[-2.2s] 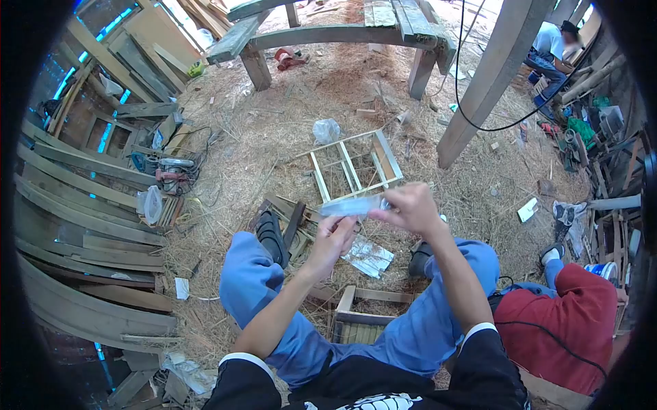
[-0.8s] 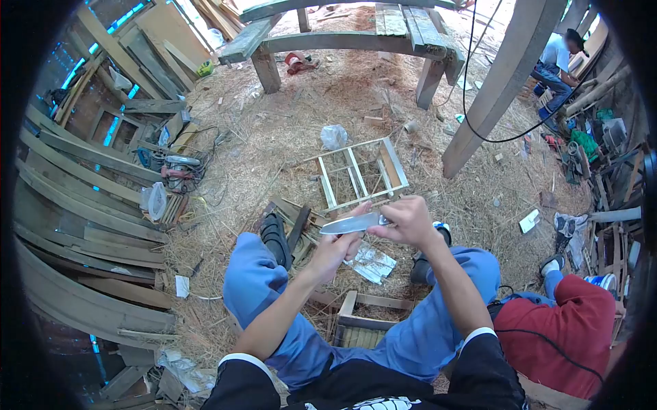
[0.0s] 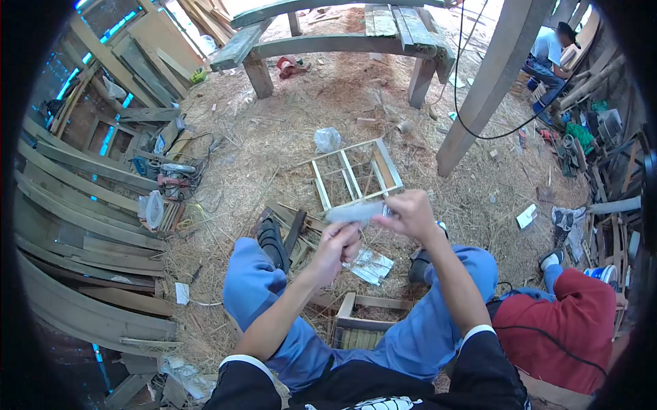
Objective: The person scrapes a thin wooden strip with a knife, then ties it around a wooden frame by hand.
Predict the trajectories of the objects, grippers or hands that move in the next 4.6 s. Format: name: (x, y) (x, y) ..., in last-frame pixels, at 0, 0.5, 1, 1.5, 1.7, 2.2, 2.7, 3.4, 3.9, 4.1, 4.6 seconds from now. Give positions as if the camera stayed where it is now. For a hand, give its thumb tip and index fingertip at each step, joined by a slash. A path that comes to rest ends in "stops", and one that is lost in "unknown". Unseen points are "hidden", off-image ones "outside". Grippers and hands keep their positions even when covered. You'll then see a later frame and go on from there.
steel-bladed knife: (372, 210) (386, 187) (360, 218) (373, 210) (386, 191) (364, 220) (371, 214) (380, 199) (386, 188) (369, 218) (374, 205)
left hand: (355, 223)/(361, 205) (353, 226)/(363, 207) (350, 221)/(355, 204) (358, 228)/(362, 209) (359, 229)/(365, 210) (357, 227)/(361, 210) (354, 227)/(364, 224) (357, 226)/(361, 208) (358, 230)/(366, 217) (357, 229)/(362, 232) (352, 221)/(356, 203)
right hand: (372, 218)/(393, 213) (383, 198)/(403, 198) (363, 225)/(385, 218) (374, 217)/(396, 210) (383, 202)/(406, 201) (370, 223)/(395, 216) (372, 226)/(393, 216) (379, 210)/(402, 206) (382, 200)/(406, 199) (369, 228)/(396, 220) (374, 215)/(398, 209)

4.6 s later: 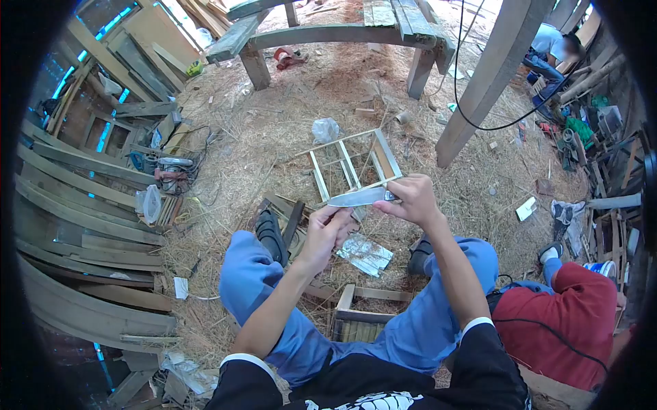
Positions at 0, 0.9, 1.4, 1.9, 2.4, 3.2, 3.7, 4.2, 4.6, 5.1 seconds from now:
steel-bladed knife: (374, 195) (378, 188) (375, 195) (368, 206) (372, 198) (364, 206) (383, 187) (365, 210) (365, 212) (391, 183)
thin flexible wooden strip: (340, 211) (348, 211) (346, 215) (339, 221) (343, 217) (336, 221) (347, 215) (337, 226) (338, 227) (352, 221)
left hand: (351, 211)/(356, 193) (355, 216)/(362, 207) (355, 219)/(362, 204) (353, 216)/(361, 205) (353, 219)/(359, 203) (349, 214)/(355, 202) (354, 219)/(360, 201) (352, 218)/(361, 220) (356, 221)/(364, 209) (360, 226)/(368, 213)
right hand: (374, 205)/(398, 199) (375, 199)/(400, 197) (373, 207)/(396, 202) (370, 215)/(395, 209) (374, 203)/(396, 199) (365, 217)/(388, 208) (379, 203)/(401, 197) (366, 220)/(388, 210) (367, 222)/(391, 211) (388, 194)/(412, 190)

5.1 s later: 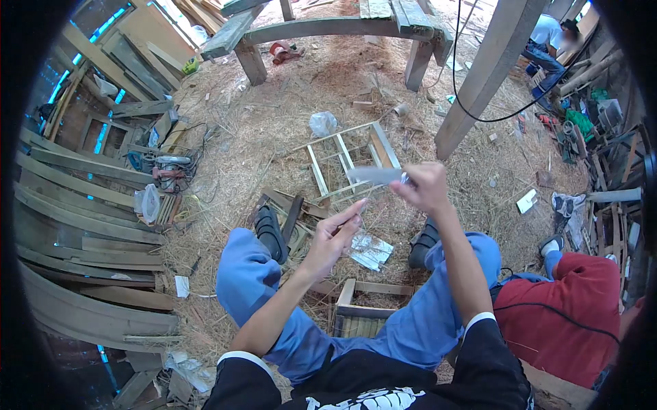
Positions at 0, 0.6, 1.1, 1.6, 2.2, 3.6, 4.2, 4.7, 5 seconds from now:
steel-bladed knife: (389, 176) (364, 212) (379, 199) (367, 209) (390, 177) (357, 215) (376, 188) (364, 195) (342, 226)
thin flexible wooden strip: (350, 216) (342, 225) (339, 219) (338, 226) (350, 217) (342, 216) (343, 211) (302, 200) (297, 218)
left hand: (358, 220)/(366, 208) (358, 215)/(367, 209) (358, 219)/(363, 195) (357, 217)/(368, 213) (360, 219)/(368, 206) (350, 216)/(356, 208) (348, 215)/(357, 202) (296, 195)/(301, 191) (293, 211)/(295, 209)
right hand: (386, 188)/(410, 183) (367, 221)/(395, 208) (377, 212)/(400, 199) (367, 219)/(393, 204) (386, 188)/(403, 177) (362, 222)/(385, 207) (373, 200)/(396, 192) (366, 209)/(372, 199) (346, 234)/(345, 225)

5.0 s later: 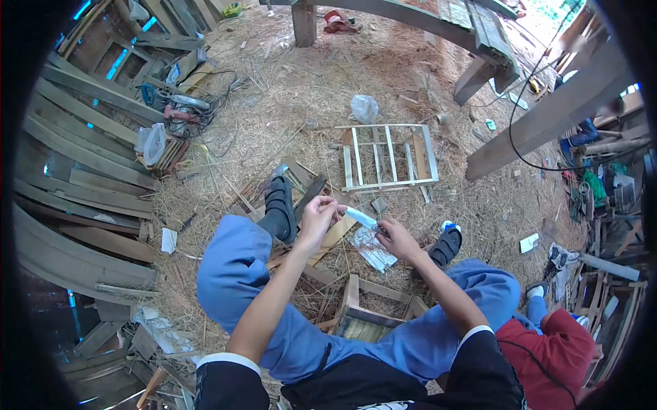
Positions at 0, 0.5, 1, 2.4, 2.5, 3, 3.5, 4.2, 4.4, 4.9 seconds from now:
steel-bladed knife: (371, 223) hidden hidden (390, 242) (390, 242) (390, 242) hidden hidden hidden hidden
thin flexible wooden strip: (337, 208) (364, 202) (405, 197) (440, 189) (445, 187) (474, 191) (447, 229) (438, 231) (439, 233) (440, 249)
light wooden frame: (388, 157) (388, 157) (388, 157) (396, 151) (405, 145) (434, 158) (406, 205) (391, 198) (391, 202) (387, 214)
left hand: (335, 200)/(336, 198) (364, 196)/(364, 196) (400, 208)/(400, 207) (384, 154)/(380, 153) (394, 145)/(389, 148) (414, 181)/(407, 181) (392, 218)/(380, 222) (360, 202)/(360, 216) (357, 199)/(358, 212) (362, 197)/(368, 212)
right hand: (378, 236)/(378, 226) (374, 215)/(373, 211) (411, 195)/(409, 195) (445, 186)/(443, 191) (448, 188)/(446, 193) (477, 188)/(472, 189) (444, 208)/(444, 211) (434, 201)/(434, 204) (435, 205)/(434, 205) (437, 207)/(433, 213)

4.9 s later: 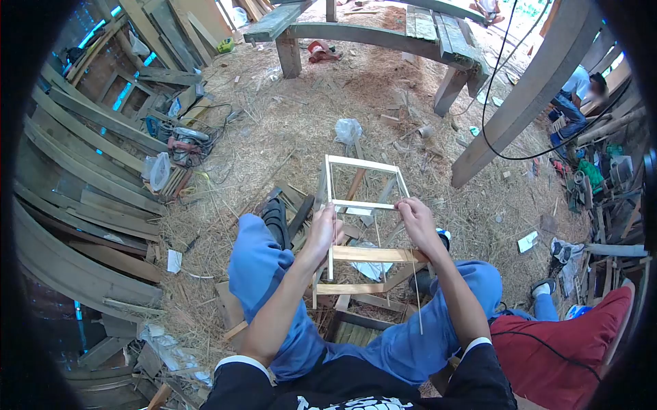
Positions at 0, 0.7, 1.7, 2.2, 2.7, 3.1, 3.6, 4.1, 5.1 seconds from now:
thin flexible wooden strip: (410, 244) (380, 276) (382, 278) (371, 282) (371, 279) (377, 217) (378, 221) (371, 220) (344, 211)
light wooden frame: (364, 220) (349, 214) (349, 213) (352, 216) (354, 215) (356, 217) (341, 213) stops
left hand: (330, 201)/(336, 214) (329, 199)/(337, 209) (333, 201)/(343, 208) (344, 208)/(350, 216) (348, 206)/(354, 216) (343, 205)/(347, 218) (332, 200)/(338, 210) (329, 198)/(335, 210) (345, 204)/(340, 209)
right hand: (401, 205)/(400, 212) (363, 246)/(370, 254) (364, 247)/(369, 254) (359, 238)/(366, 245) (359, 232)/(359, 244) (383, 211)/(383, 222) (382, 227)/(385, 226) (373, 229)/(383, 233) (362, 252)/(349, 241)

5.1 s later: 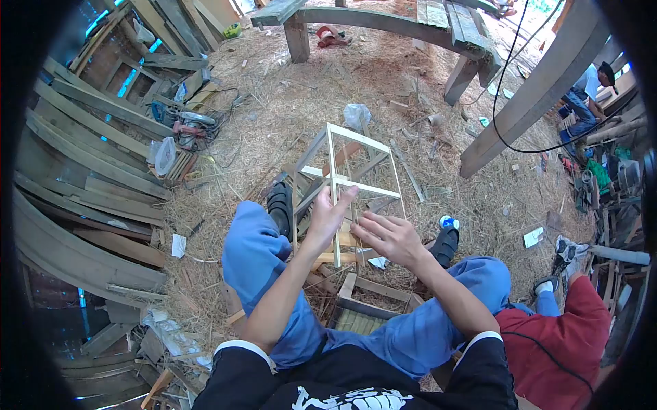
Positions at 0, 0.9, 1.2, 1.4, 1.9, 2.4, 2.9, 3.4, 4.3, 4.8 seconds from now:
thin flexible wooden strip: (351, 195) (368, 185) (380, 179) (390, 171) (357, 222) (358, 222) (391, 258) (387, 263) (391, 260) (391, 259)
light wooden frame: (346, 195) (366, 214) (374, 216) (369, 211) (346, 192) (361, 196) stops
left hand: (353, 188)/(348, 193) (379, 223)/(374, 211) (391, 223)/(379, 216) (374, 200)/(370, 213) (349, 189)/(348, 201) (341, 184)/(350, 199) (335, 180)/(342, 192) (338, 184)/(344, 196) stops
right hand: (369, 239)/(356, 226) (369, 195)/(379, 192) (381, 179)/(386, 184) (391, 177)/(393, 185) (361, 229)/(369, 229) (362, 231)/(372, 231) (368, 206)/(377, 219) (362, 221)/(373, 230) (367, 214)/(377, 226) (369, 213)/(378, 224)

